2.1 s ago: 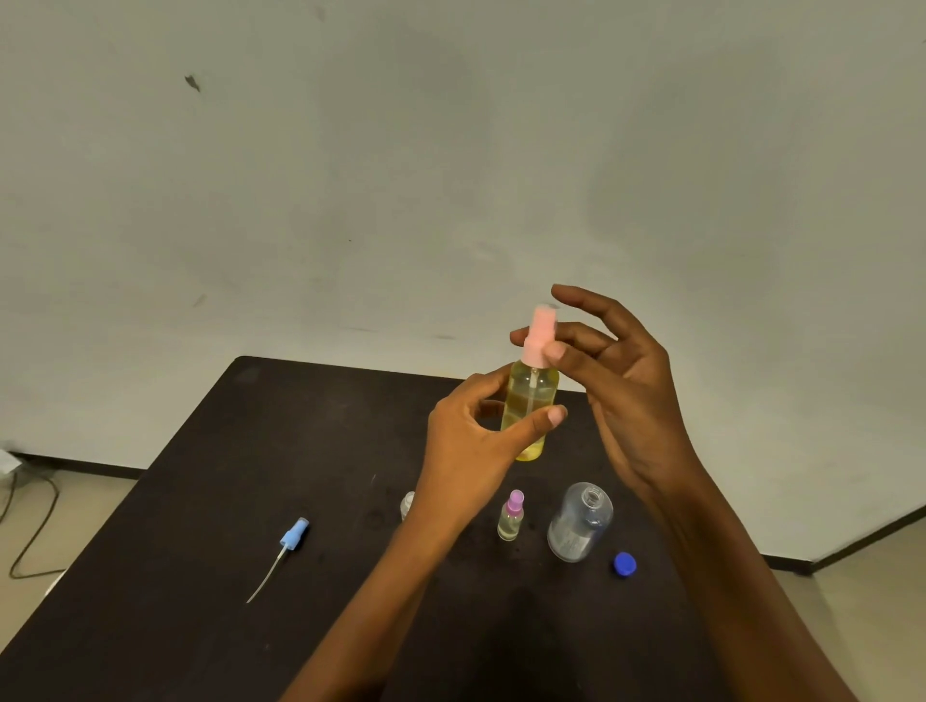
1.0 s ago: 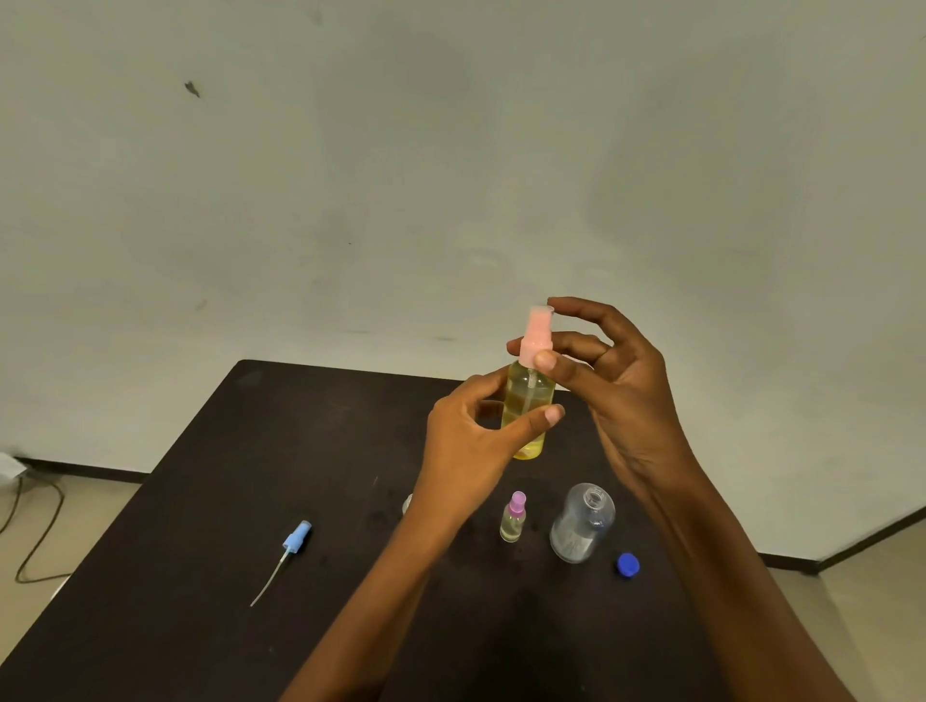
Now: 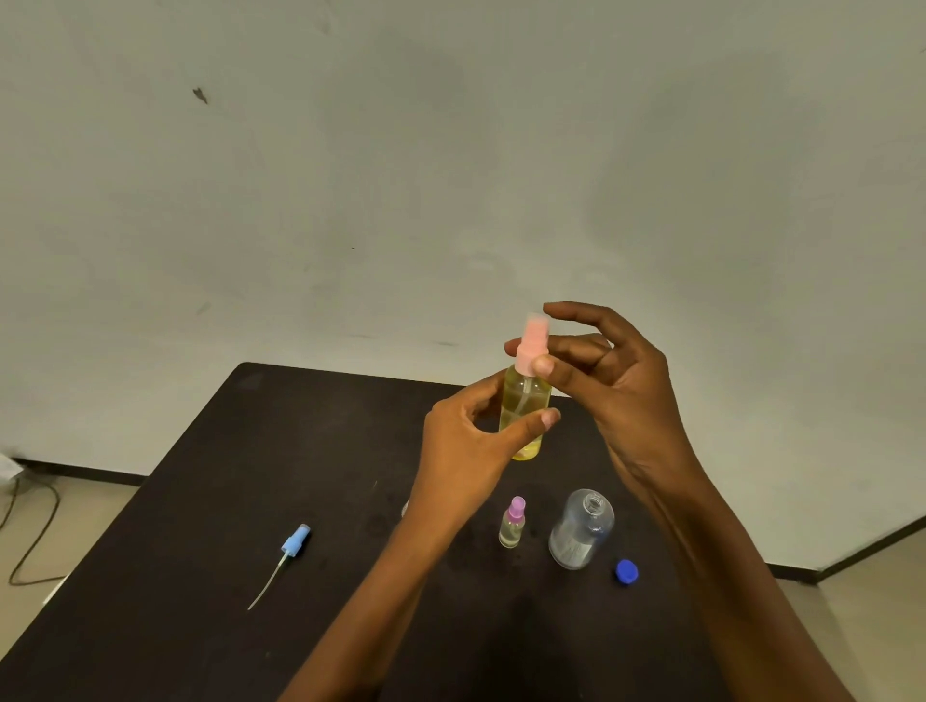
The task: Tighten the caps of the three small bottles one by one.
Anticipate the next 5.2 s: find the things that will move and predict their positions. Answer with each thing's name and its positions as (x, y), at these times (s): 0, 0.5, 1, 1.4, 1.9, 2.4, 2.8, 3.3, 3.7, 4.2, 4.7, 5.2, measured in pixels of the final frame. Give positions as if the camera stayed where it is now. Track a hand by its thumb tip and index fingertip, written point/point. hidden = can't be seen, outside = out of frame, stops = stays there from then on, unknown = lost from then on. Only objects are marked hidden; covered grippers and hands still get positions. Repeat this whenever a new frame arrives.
small yellow spray bottle with pink top: (527, 394) (526, 391) (536, 396) (527, 411) (533, 421) (531, 419) (512, 420) (470, 465) (471, 513) (461, 519) stops
left hand: (558, 407)/(542, 364) (556, 403)/(541, 362) (561, 406)/(548, 375) (545, 433)/(547, 399) (554, 444)/(547, 405) (546, 436)/(536, 389) (529, 438)/(523, 401) (489, 484)/(473, 451) (390, 517)/(391, 491) (389, 531)/(394, 512) (396, 529)/(402, 511) (314, 521)/(296, 499)
right hand: (534, 360)/(540, 307) (518, 357)/(567, 327) (523, 355)/(548, 311) (510, 377)/(533, 355) (521, 380)/(548, 414) (534, 372)/(550, 415) (516, 376)/(528, 415) (458, 445)/(473, 442) (467, 493)/(470, 486) (463, 501)/(460, 494) (461, 505)/(460, 499) (458, 516)/(447, 470)

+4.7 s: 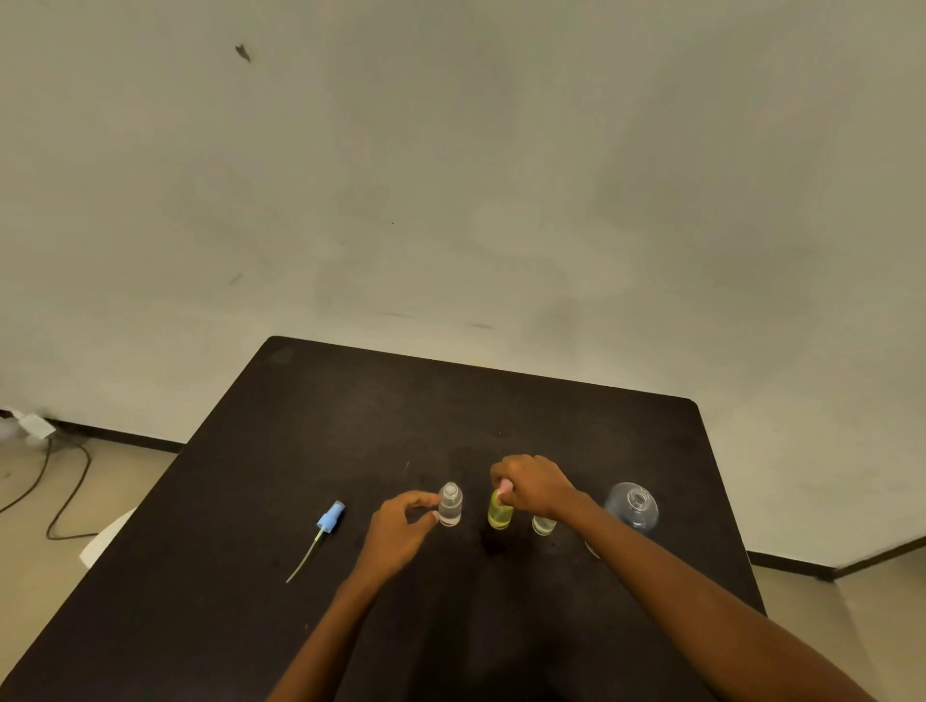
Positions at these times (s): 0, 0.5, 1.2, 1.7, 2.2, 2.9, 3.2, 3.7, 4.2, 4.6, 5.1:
light blue spray top with tube: (330, 518) (330, 518) (429, 464) (526, 439) (554, 445) (593, 407) (654, 350) (844, 223) outside (760, 214) (722, 268)
small clear bottle: (450, 505) (450, 505) (450, 505) (451, 505) (452, 506) (493, 426) (558, 378) (644, 372) (666, 379) (658, 377) (651, 374)
left hand: (437, 514)/(445, 497) (352, 501)/(334, 478) (429, 476)/(429, 438) (526, 476)/(500, 406) (462, 529)/(448, 476) (515, 429)/(502, 401) (585, 380)/(558, 331) (688, 381)/(645, 314) (704, 388)/(680, 325) (701, 388)/(672, 325) (693, 382)/(660, 321)
right hand: (501, 492)/(499, 485) (499, 503)/(488, 456) (502, 460)/(493, 456) (513, 441)/(520, 417) (541, 449)/(550, 422) (578, 411)/(591, 383) (636, 351)/(654, 316) (790, 230)/(843, 178) (849, 94)/outside (686, 243)/(736, 152) (659, 297)/(696, 202)

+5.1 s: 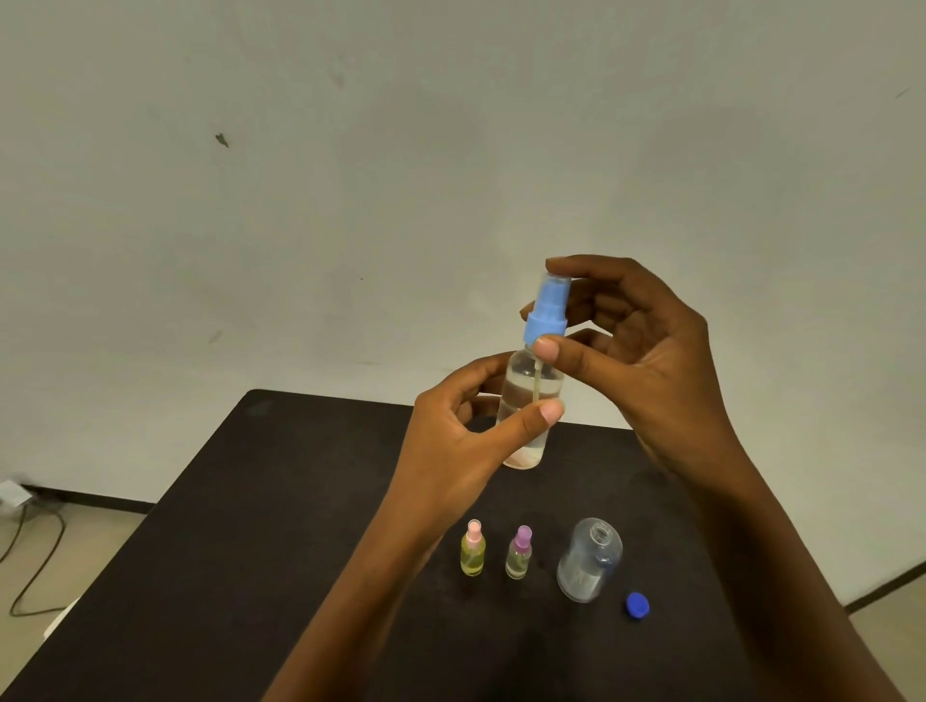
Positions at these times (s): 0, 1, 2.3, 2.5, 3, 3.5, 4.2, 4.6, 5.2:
light blue spray top with tube: (548, 313) (546, 320) (553, 331) (546, 332) (556, 331) (547, 329) stops
right hand: (534, 337)/(553, 259) (543, 337)/(557, 272) (557, 332)/(559, 268) (561, 345)/(563, 272) (537, 363)/(558, 282) (546, 354)/(551, 286) (550, 343)/(546, 286) (533, 365)/(556, 287) (562, 347)/(551, 291)

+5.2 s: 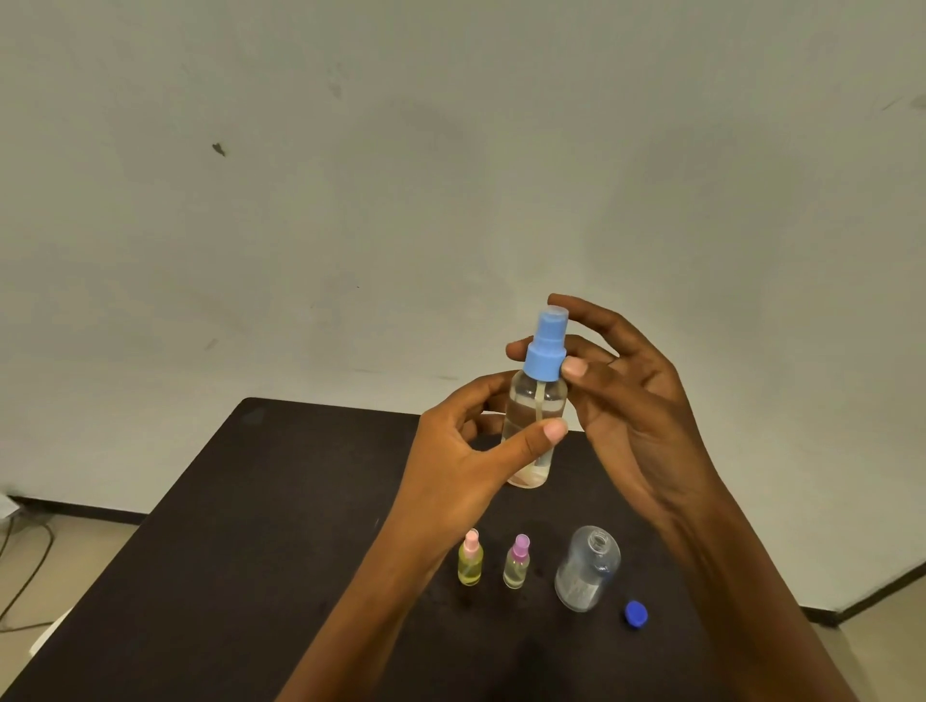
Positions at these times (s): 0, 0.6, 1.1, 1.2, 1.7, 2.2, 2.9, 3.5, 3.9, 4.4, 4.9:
light blue spray top with tube: (547, 346) (540, 351) (596, 414) (585, 414) (561, 417) (558, 422) (484, 434) (420, 532) stops
small clear bottle: (534, 424) (525, 421) (554, 524) (549, 514) (529, 469) (524, 467) (476, 483) (420, 561) stops
left hand: (570, 428)/(550, 374) (563, 418)/(547, 371) (583, 479)/(616, 500) (609, 504)/(609, 514) (566, 486)/(559, 473) (558, 480)/(544, 447) (504, 471)/(499, 443) (441, 560)/(433, 542) (433, 562)/(431, 540) (435, 562)/(433, 543) (442, 584)/(399, 528)
right hand: (560, 357)/(549, 301) (534, 369)/(564, 335) (541, 416)/(569, 455) (531, 426)/(579, 460) (521, 412)/(543, 448) (518, 410)/(534, 448) (458, 436)/(482, 448) (517, 569)/(521, 553) (502, 582)/(518, 559) (507, 571)/(517, 557) (510, 602)/(526, 559)

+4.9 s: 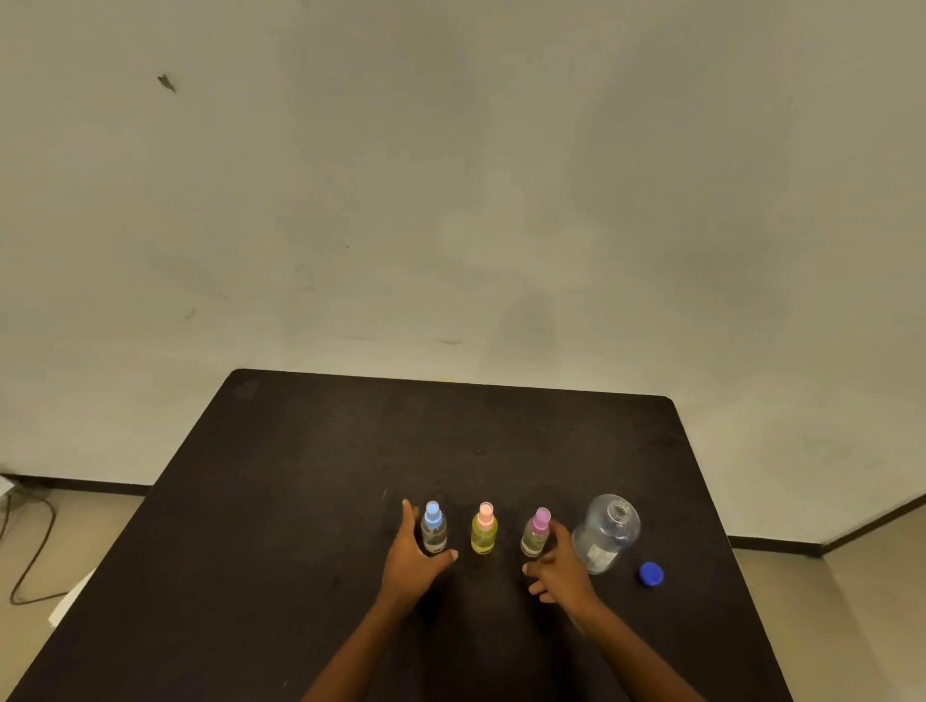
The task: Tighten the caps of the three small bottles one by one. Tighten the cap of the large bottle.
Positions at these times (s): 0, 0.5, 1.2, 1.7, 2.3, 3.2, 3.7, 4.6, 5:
dark blue screw cap: (651, 573) (651, 573) (651, 573) (655, 564) (637, 480) (622, 508) stops
left hand: (457, 557)/(409, 502) (533, 509)/(535, 476) (641, 542)/(610, 495) (639, 540)/(605, 491) (654, 540)/(620, 501) (631, 532)/(616, 501) (640, 533)/(613, 513) stops
right hand: (526, 570)/(540, 525) (578, 613)/(572, 610) (669, 585)/(669, 560) (651, 570)/(642, 546) (632, 487)/(630, 467) (622, 513)/(614, 496) (617, 525)/(615, 467) (597, 506)/(607, 478) (623, 507)/(605, 494)

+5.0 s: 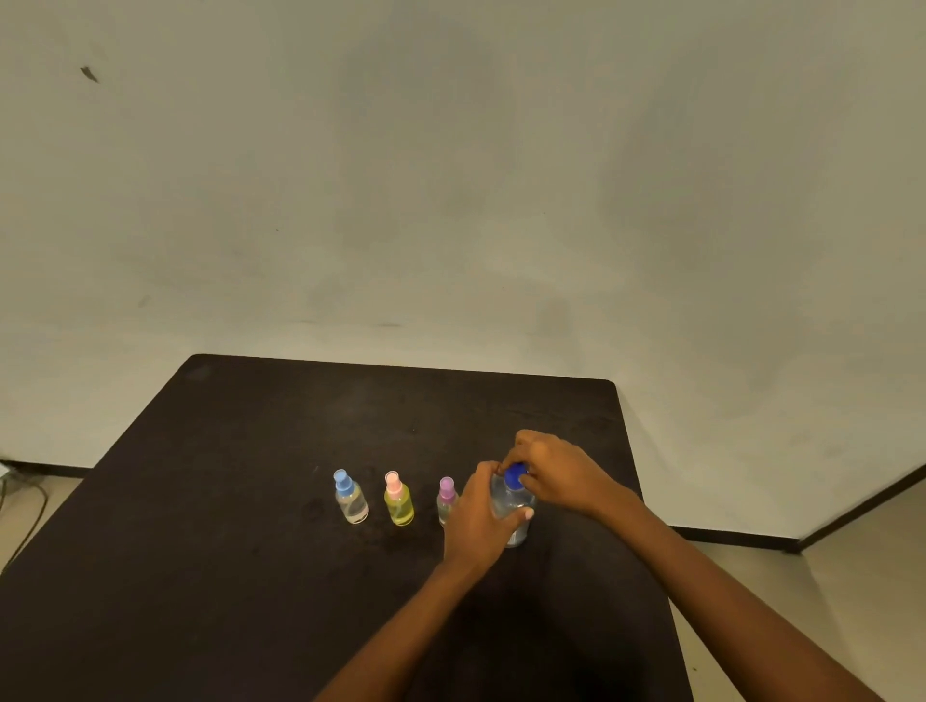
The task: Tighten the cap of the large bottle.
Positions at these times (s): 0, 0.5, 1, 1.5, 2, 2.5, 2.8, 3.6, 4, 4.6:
right hand: (513, 473)/(501, 462) (497, 472)/(515, 454) (506, 477)/(502, 458) (501, 477)/(498, 438) (502, 469)/(512, 457) (506, 477)/(491, 453) (502, 474)/(501, 458) (503, 472)/(501, 461) (493, 468)/(505, 440) (501, 469)/(511, 455)

